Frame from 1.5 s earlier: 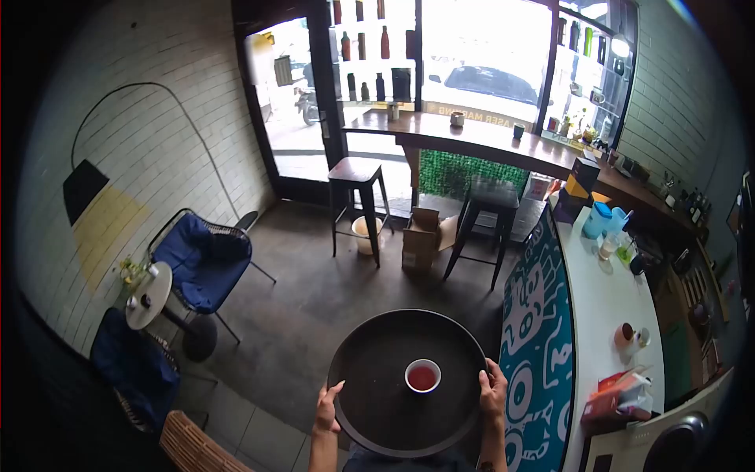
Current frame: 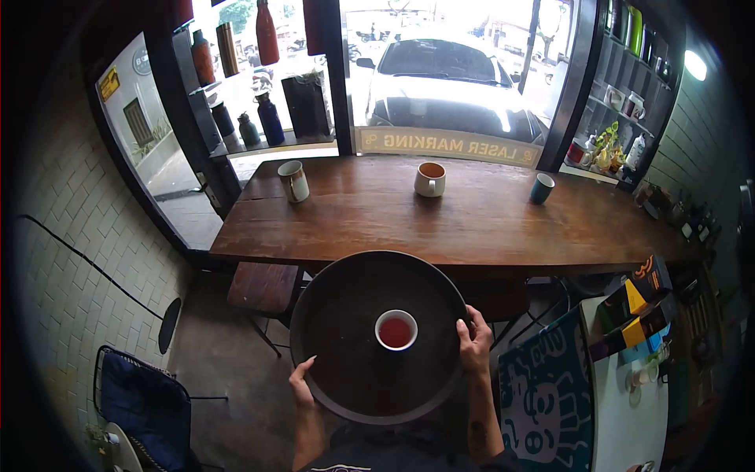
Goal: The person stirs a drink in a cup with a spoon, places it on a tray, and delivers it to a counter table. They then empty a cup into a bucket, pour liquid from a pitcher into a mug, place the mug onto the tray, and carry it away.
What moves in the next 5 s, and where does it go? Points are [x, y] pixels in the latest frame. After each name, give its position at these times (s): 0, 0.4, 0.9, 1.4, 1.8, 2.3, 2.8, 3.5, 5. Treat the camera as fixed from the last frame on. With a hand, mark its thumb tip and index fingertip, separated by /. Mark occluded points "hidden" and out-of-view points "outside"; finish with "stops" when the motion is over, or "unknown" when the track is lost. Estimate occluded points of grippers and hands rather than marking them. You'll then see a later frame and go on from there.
round dark serving tray: [380, 337] [371, 285] [371, 255] [376, 256] [378, 253] [378, 251] [380, 248] stops
teal cup with white interior: [395, 330] [379, 272] [377, 241] [383, 238] [383, 236] [384, 234] [386, 229] [413, 175] [428, 178]
white mug: [429, 179] [429, 179] [429, 179] [429, 178] [439, 183] [493, 195] [490, 176] [490, 176] [493, 182]
left hand: [306, 359]/[317, 351] [303, 306]/[303, 297] [305, 274]/[300, 265] [315, 279]/[318, 274] [317, 276]/[323, 271] [321, 275]/[330, 269] [325, 275]/[334, 268] stops
right hand: [460, 319]/[460, 305] [444, 263]/[444, 250] [433, 231]/[437, 224] [422, 187]/[435, 155] [434, 191]/[444, 175] [489, 204]/[497, 184] [409, 211]/[408, 174] [405, 180]/[413, 165] [502, 203]/[499, 208]

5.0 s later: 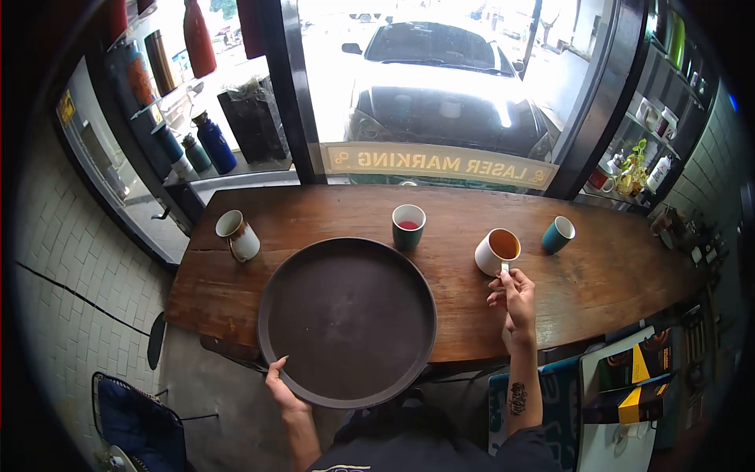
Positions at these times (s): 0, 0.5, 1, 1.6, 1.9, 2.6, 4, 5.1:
round dark serving tray: [347, 322] [355, 331] [361, 348] [275, 431] [248, 463] [245, 455] [284, 440] [270, 446]
white mug: [497, 253] [479, 264] [396, 333] [260, 458] outside [205, 391] [276, 349] [214, 398]
left hand: [279, 358]/[290, 349] [298, 376]/[310, 363] [301, 402]/[313, 381] outside/[252, 460] outside outside [265, 467]/outside outside
right hand: [505, 269]/[501, 273] [495, 269]/[492, 290] [422, 332]/[425, 357] [300, 451]/[314, 462] [250, 466]/outside [226, 392]/[235, 401] [288, 350]/[292, 351] [234, 395]/[244, 401]

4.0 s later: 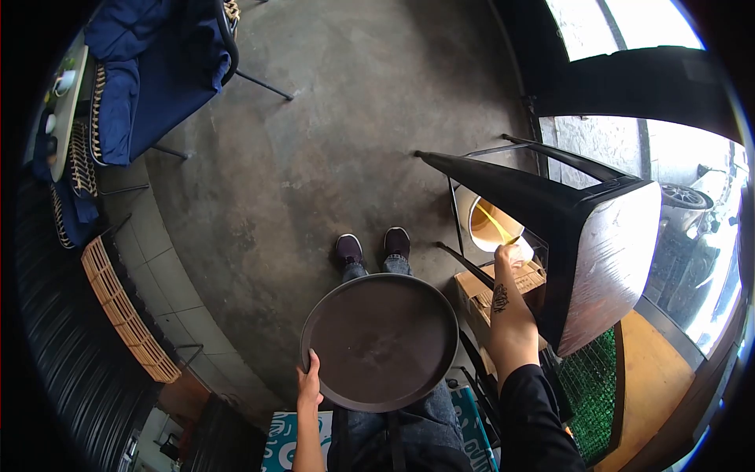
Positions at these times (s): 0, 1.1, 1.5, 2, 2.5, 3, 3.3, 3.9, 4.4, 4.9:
round dark serving tray: [380, 342] [364, 354] [293, 409] outside outside outside outside outside outside outside
white mug: [518, 250] [453, 307] outside outside outside outside outside outside outside outside
left hand: [311, 351]/[306, 347] [297, 382]/[300, 369] [265, 433]/[281, 409] outside/[254, 470] outside outside outside outside outside outside
right hand: [507, 246]/[506, 249] [465, 324]/[458, 340] outside outside outside/[174, 466] [178, 470]/[177, 467] [183, 471]/[182, 469] outside outside outside

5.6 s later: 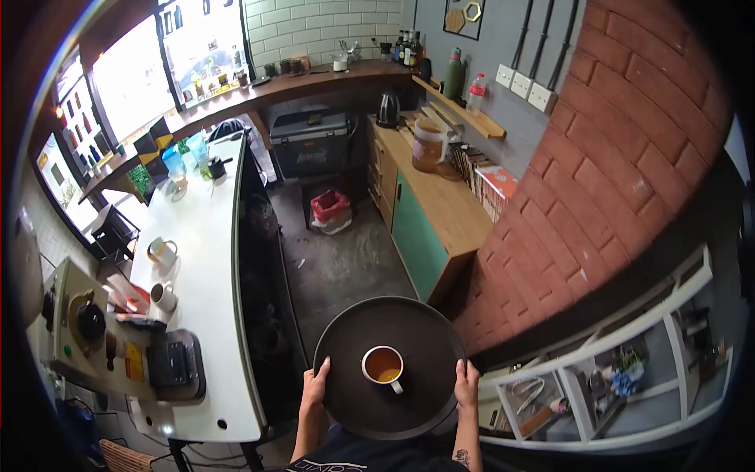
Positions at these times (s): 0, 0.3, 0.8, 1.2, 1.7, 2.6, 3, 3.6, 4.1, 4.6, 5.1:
round dark serving tray: [390, 368] [408, 267] [417, 217] [429, 200] [445, 202] [433, 193] [433, 193] hidden hidden hidden hidden
white mug: [382, 366] [400, 266] [415, 212] [424, 197] [442, 195] [426, 188] [291, 188] [210, 231] [197, 250] [189, 288] [188, 313]
left hand: [328, 358]/[336, 363] [352, 258]/[358, 266] [381, 204]/[383, 211] [394, 195]/[395, 201] [412, 198]/[411, 206] [350, 196]/[350, 203] [254, 223]/[257, 226] [204, 233]/[200, 237] [196, 241]/[186, 255] [188, 276]/[182, 292] [185, 305]/[184, 325]
right hand: [460, 360]/[455, 365] [466, 278]/[460, 285] [458, 235]/[461, 244] [464, 221]/[464, 226] [458, 206]/[459, 207] [421, 190]/[420, 192] [297, 188]/[298, 194] [216, 218]/[225, 221] [201, 235]/[211, 237] [189, 269]/[199, 268] [187, 293]/[197, 296]

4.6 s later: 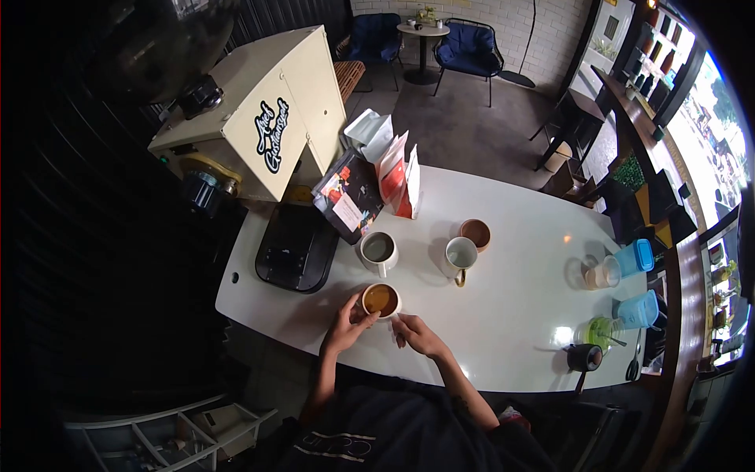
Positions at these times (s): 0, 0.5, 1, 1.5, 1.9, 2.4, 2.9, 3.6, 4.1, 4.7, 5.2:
white mug: [380, 302] [354, 286] [357, 276] [365, 267] [365, 267] [365, 267] [365, 267] [365, 267] [365, 267] [365, 267] hidden
brown mug: [474, 234] [474, 234] [474, 234] [474, 234] [474, 234] [474, 234] [486, 252] [520, 324] [516, 339] [535, 417] outside
left hand: [378, 316]/[370, 293] [347, 295]/[337, 278] [352, 285]/[348, 266] [356, 271]/[348, 255] [477, 334]/[485, 298] [492, 292]/[469, 259] [504, 282]/[493, 268] [509, 341]/[503, 348] [499, 341]/[488, 357] [519, 404]/[504, 414] outside
right hand: [394, 317]/[394, 333] [365, 303]/[361, 313] [365, 295]/[365, 302] [472, 324]/[467, 325] [503, 390]/[498, 387] [540, 392]/[533, 392] [553, 397]/[547, 396] [547, 390]/[540, 389] [533, 399]/[524, 400] [527, 445]/[521, 443] outside

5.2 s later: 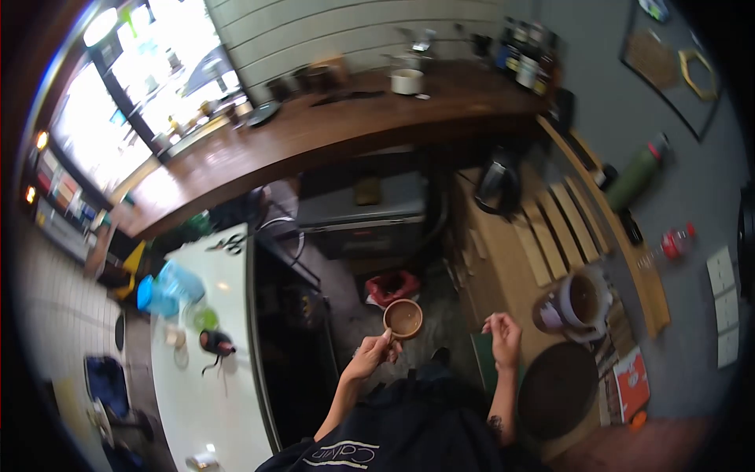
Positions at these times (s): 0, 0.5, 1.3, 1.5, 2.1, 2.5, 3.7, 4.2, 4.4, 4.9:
brown mug: [402, 319] [523, 279] [561, 256] [561, 253] [554, 248] [549, 245] [540, 236] stops
clear plastic pitcher: [571, 307] [571, 307] [572, 305] [569, 301] [569, 290] [568, 284] [561, 272] stops
left hand: [385, 331]/[398, 352] [505, 289]/[503, 306] [543, 263]/[541, 277] [544, 261]/[541, 276] [537, 257]/[534, 274] [535, 257]/[530, 272] [526, 247]/[523, 263] stops
right hand: [492, 316]/[488, 322] [614, 328]/[612, 329] [604, 315]/[593, 332] [602, 312]/[592, 329] [603, 299]/[595, 316] [602, 290]/[595, 308] [596, 271]/[593, 292] stops

